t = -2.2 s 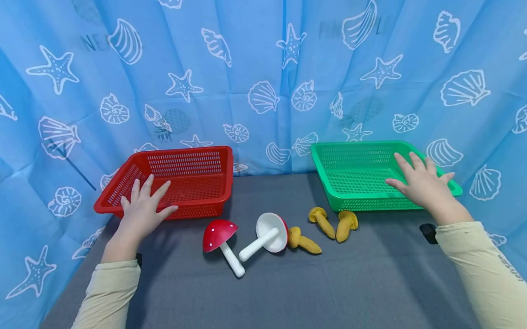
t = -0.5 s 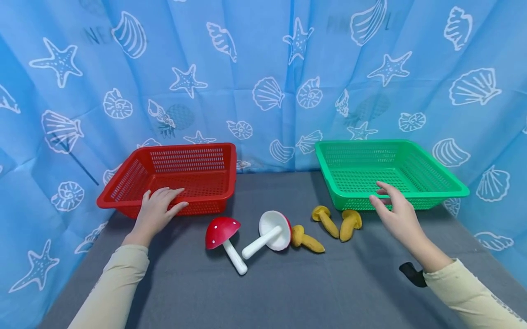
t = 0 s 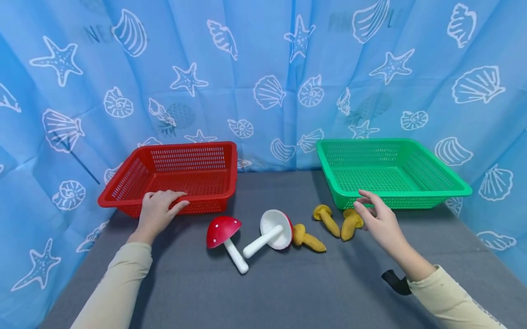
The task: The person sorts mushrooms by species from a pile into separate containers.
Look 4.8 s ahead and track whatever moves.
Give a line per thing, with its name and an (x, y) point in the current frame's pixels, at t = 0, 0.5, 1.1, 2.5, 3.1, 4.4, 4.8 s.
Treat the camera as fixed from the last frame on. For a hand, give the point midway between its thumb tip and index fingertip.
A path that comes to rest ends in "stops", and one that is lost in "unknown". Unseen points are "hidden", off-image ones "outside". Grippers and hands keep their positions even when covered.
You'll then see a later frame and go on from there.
red-capped toy mushroom with white stem: (271, 233) (271, 233) (271, 233) (271, 233) (271, 231) (271, 210) (268, 202)
right hand: (362, 196) (342, 204) (316, 216) (271, 238) (270, 237) (272, 215) (268, 206)

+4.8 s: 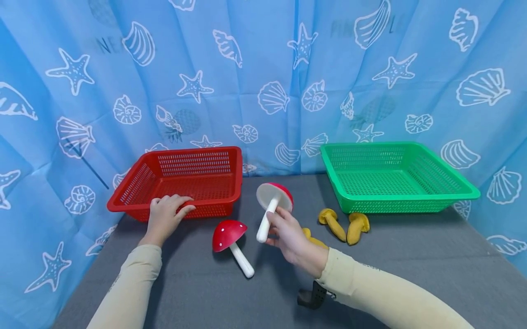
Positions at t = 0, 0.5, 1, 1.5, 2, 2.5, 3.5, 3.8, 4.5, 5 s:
red-capped toy mushroom with white stem: (273, 206) (264, 196) (253, 184) (247, 175) (238, 171) (233, 167) (223, 168) (219, 168) (211, 180) (213, 186)
right hand: (273, 209) (265, 200) (256, 189) (249, 181) (241, 175) (236, 173) (227, 171) (224, 171) (221, 179) (228, 176)

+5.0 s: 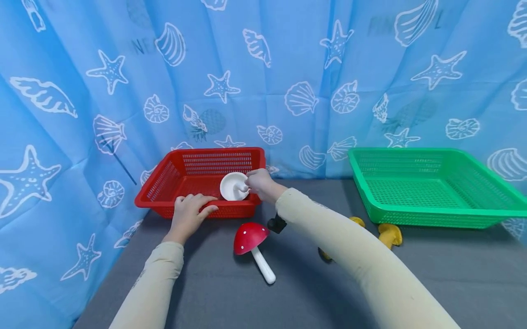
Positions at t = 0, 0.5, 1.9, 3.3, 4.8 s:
red-capped toy mushroom with white stem: (254, 248) (254, 248) (254, 248) (254, 248) (259, 237)
right hand: (251, 178) (269, 180) (291, 221) (266, 251) (267, 242)

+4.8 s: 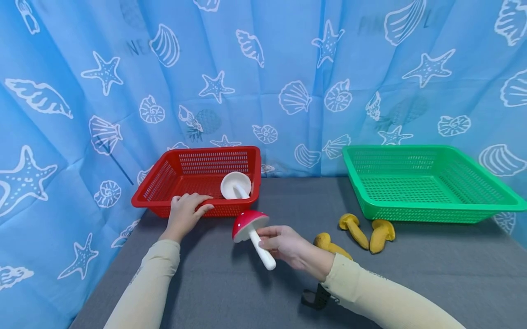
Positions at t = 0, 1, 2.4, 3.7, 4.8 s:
red-capped toy mushroom with white stem: (254, 235) (249, 198) (223, 180) (205, 192) (205, 192)
left hand: (218, 203) (218, 203) (217, 202) (209, 199) (245, 223)
right hand: (262, 239) (256, 201) (235, 178) (281, 180) (372, 186)

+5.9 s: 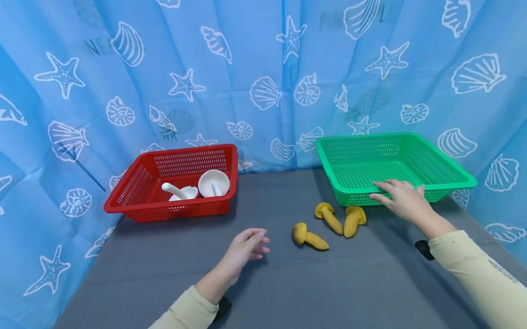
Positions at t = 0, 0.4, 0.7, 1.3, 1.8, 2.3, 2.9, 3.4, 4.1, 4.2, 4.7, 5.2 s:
small yellow-brown toy mushroom: (308, 238) (308, 238) (308, 238) (308, 238) (309, 235) (310, 236) (304, 215) (305, 198) (323, 181) (326, 180) (336, 171) (343, 165)
left hand: (270, 233) (294, 240) (307, 244) (320, 243) (313, 239) (314, 241) (310, 220) (312, 203) (327, 188) (330, 186) (341, 175) (348, 169)

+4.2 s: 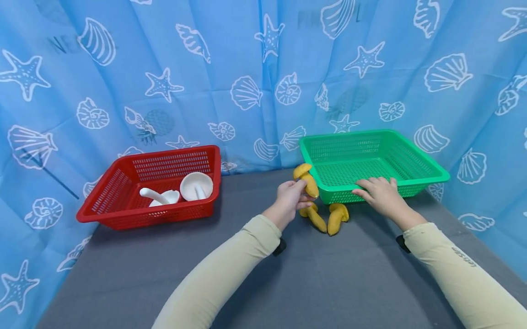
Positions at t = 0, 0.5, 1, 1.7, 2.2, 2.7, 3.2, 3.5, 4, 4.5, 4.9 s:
small yellow-brown toy mushroom: (307, 179) (317, 170) (324, 164) (328, 163) (333, 162) (397, 177) stops
left hand: (312, 184) (323, 174) (330, 167) (330, 165) (336, 165) (333, 168) (319, 177) (309, 183) (308, 196) (309, 210) (311, 216)

